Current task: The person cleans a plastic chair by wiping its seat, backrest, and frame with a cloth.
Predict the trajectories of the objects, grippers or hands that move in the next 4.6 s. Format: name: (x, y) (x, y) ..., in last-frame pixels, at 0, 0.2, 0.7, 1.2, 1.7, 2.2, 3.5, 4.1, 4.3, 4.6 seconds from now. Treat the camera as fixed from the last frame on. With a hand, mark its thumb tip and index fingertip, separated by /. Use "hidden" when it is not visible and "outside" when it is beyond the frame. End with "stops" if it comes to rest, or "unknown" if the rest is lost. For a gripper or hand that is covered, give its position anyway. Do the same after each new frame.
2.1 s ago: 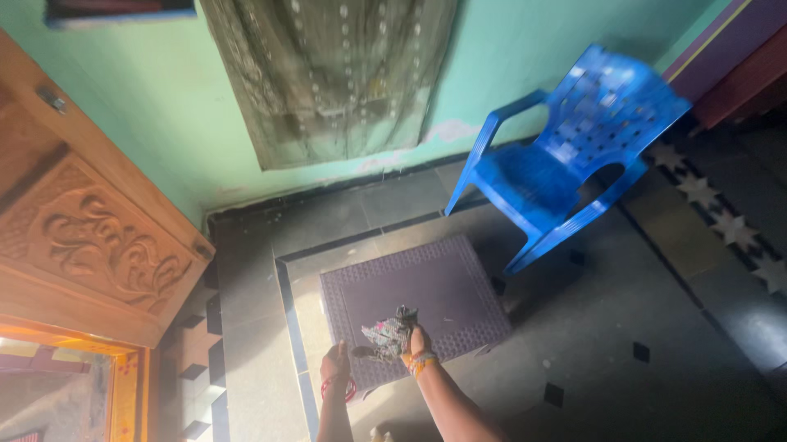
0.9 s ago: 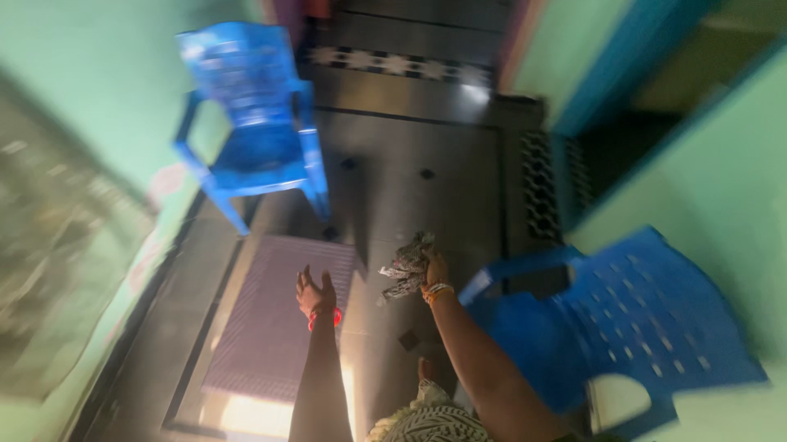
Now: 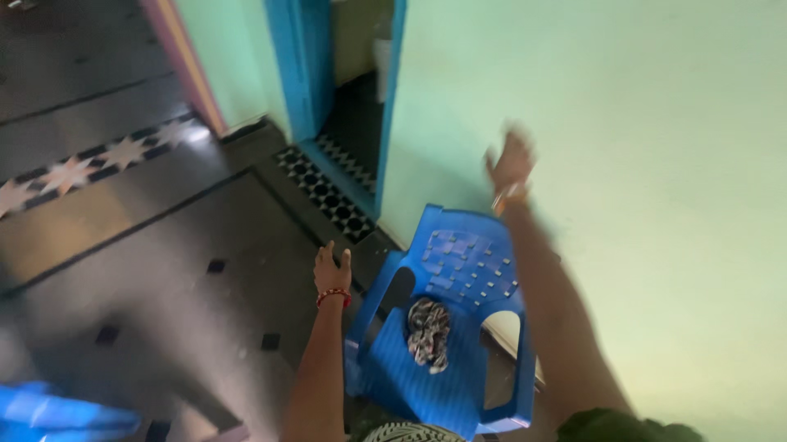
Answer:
patterned grey cloth: (428, 331) (428, 331) (428, 331) (428, 331) (398, 304) (388, 315) (375, 299) (418, 375) (396, 303) (429, 322)
blue plastic armchair: (453, 317) (453, 317) (453, 317) (453, 317) (448, 231) (455, 233) (447, 228) (446, 229) (451, 232) (454, 236)
left hand: (347, 250)/(331, 241) (357, 236)/(343, 224) (326, 195)/(321, 192) (393, 225)/(388, 204) (375, 247)/(390, 219) (382, 246)/(390, 221) stops
right hand: (488, 149)/(511, 125) (586, 10)/outside (569, 36)/(596, 15) (500, 185)/(521, 185) (394, 282)/(410, 268) (384, 277)/(398, 268) (372, 278)/(388, 272) (419, 320)/(436, 331) (393, 273)/(411, 269) (431, 293)/(437, 283)

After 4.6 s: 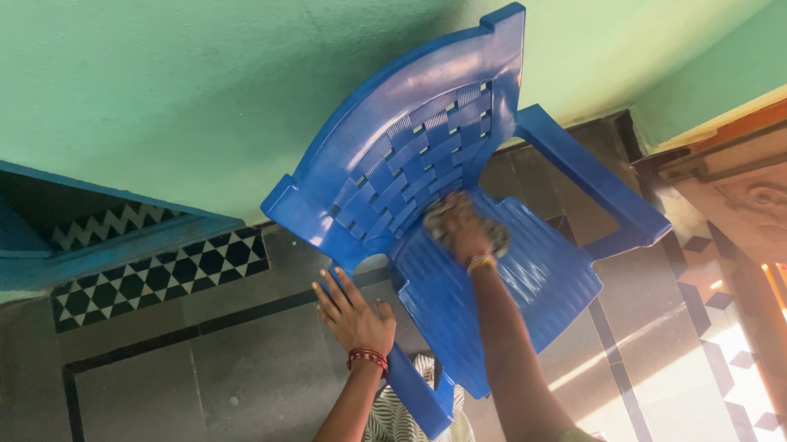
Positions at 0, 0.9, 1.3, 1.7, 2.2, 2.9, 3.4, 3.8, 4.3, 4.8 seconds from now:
patterned grey cloth: (462, 225) (525, 300) (628, 200) (536, 128) (477, 17) (289, 174) (432, 204) (445, 93) (472, 182) (377, 223)
blue plastic armchair: (450, 219) (440, 221) (437, 234) (435, 233) (438, 226) (440, 223) (435, 224) (437, 225) (439, 216) (437, 224)
right hand: (455, 233)/(444, 215) (505, 310)/(533, 292) (599, 237)/(622, 213) (520, 148)/(543, 125) (484, 56)/(505, 16) (306, 211)/(297, 181) (428, 186)/(447, 179) (428, 124)/(461, 109) (471, 174)/(487, 166) (378, 221)/(393, 209)

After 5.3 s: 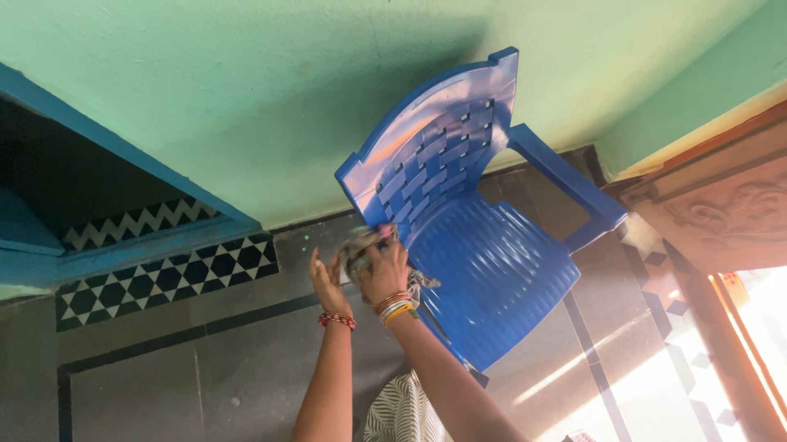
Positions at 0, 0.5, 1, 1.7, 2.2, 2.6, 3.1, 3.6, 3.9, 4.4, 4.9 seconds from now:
patterned grey cloth: (373, 255) (423, 329) (499, 294) (518, 247) (420, 261) (499, 263) (533, 285) (482, 316) (466, 315) (520, 274) (423, 271)
blue plastic armchair: (459, 211) (459, 211) (442, 211) (470, 190) (475, 179) (473, 191) (475, 192) (469, 209) (461, 212) (464, 208) (473, 199)
left hand: (318, 264)/(322, 249) (382, 259)/(351, 241) (401, 288)/(364, 257) (405, 294)/(375, 261) (406, 294)/(380, 259) (406, 292)/(380, 258) (401, 289)/(368, 255) (382, 281)/(348, 238) (394, 291)/(355, 258) (391, 296)/(359, 262) (388, 302)/(359, 265)
right hand: (364, 271)/(371, 248) (415, 361)/(415, 338) (497, 328)/(503, 307) (488, 239)/(496, 218) (404, 255)/(416, 233) (480, 266)/(485, 239) (524, 274)/(555, 270) (473, 318)/(491, 301) (450, 315)/(468, 293) (496, 270)/(511, 244) (411, 285)/(398, 265)

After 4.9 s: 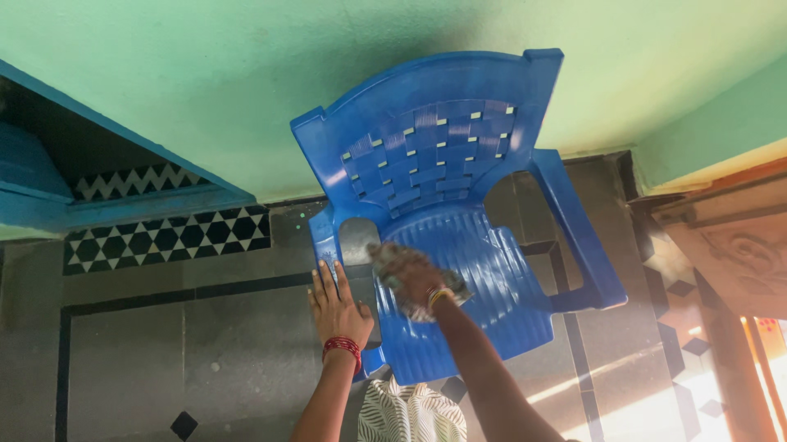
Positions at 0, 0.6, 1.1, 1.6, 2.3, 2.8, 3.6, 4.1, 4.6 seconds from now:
patterned grey cloth: (412, 274) (493, 291) (424, 324) (421, 320) (399, 303) (512, 309) (486, 333) (405, 350) (395, 345)
blue plastic armchair: (440, 215) (435, 214) (430, 215) (422, 215) (427, 212) (434, 206) (426, 211) (416, 213) (417, 218)
left hand: (359, 305)/(333, 263) (358, 306)/(334, 262) (359, 292)/(335, 256) (355, 284)/(330, 252) stops
right hand: (397, 287)/(387, 264) (475, 280)/(501, 264) (405, 326)/(420, 301) (398, 316)/(415, 294) (383, 307)/(394, 283) (491, 304)/(514, 299) (513, 328)/(504, 342) (421, 345)/(425, 366) (387, 334)/(382, 329)

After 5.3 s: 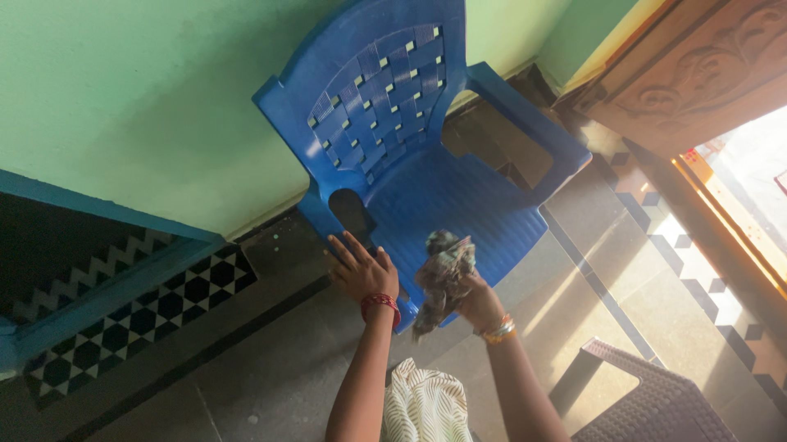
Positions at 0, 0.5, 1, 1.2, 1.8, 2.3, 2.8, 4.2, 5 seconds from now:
patterned grey cloth: (444, 273) (428, 261) (493, 229) (416, 239) (508, 211) (434, 265) (483, 253) (474, 255) (348, 169)
blue plastic armchair: (408, 166) (410, 160) (413, 158) (415, 154) (420, 157) (418, 154) (417, 156) (419, 158) (426, 153)
left hand: (378, 248)/(342, 231) (377, 249)/(341, 230) (382, 250)/(344, 231) (384, 249)/(347, 231) (390, 249)/(352, 230) (388, 251)/(351, 230) (387, 252)/(350, 230) (392, 257)/(351, 232) (382, 260)/(355, 237)
right hand: (463, 274)/(447, 257) (419, 270)/(427, 238) (474, 224)/(493, 203) (409, 249)/(413, 212) (497, 212)/(512, 190) (442, 271)/(444, 243) (476, 264)/(498, 247) (475, 262)/(474, 239) (363, 182)/(365, 142)

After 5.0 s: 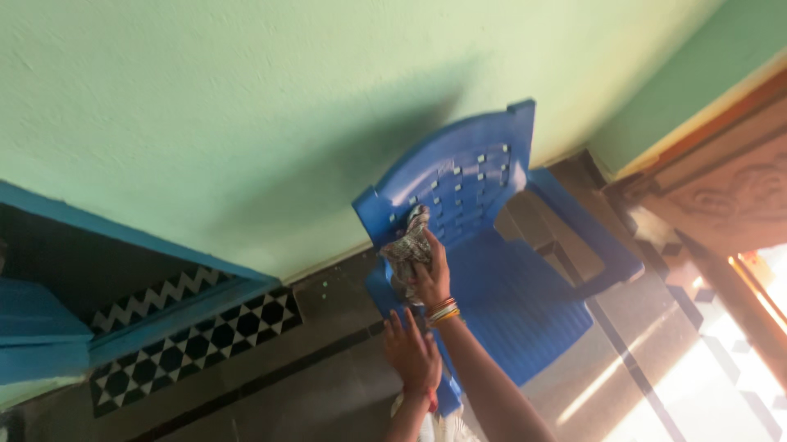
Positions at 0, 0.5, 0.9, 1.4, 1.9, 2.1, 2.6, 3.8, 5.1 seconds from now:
patterned grey cloth: (408, 252) (422, 238) (429, 260) (478, 161) (467, 235) (449, 250) (410, 265) (463, 165) (408, 300)
left hand: (426, 333)/(403, 308) (397, 293)/(372, 265) (397, 291)/(375, 266) (395, 289)/(374, 267) (397, 290)/(375, 268) (398, 290)/(377, 268) (401, 290)/(378, 267) (401, 290)/(380, 267) (392, 291)/(370, 268)
right hand: (421, 265)/(427, 230) (418, 241)/(440, 224) (448, 236)/(450, 237) (476, 158)/(498, 142) (491, 217)/(500, 225) (468, 230)/(476, 239) (426, 245)/(415, 250) (460, 169)/(480, 146) (412, 284)/(408, 283)

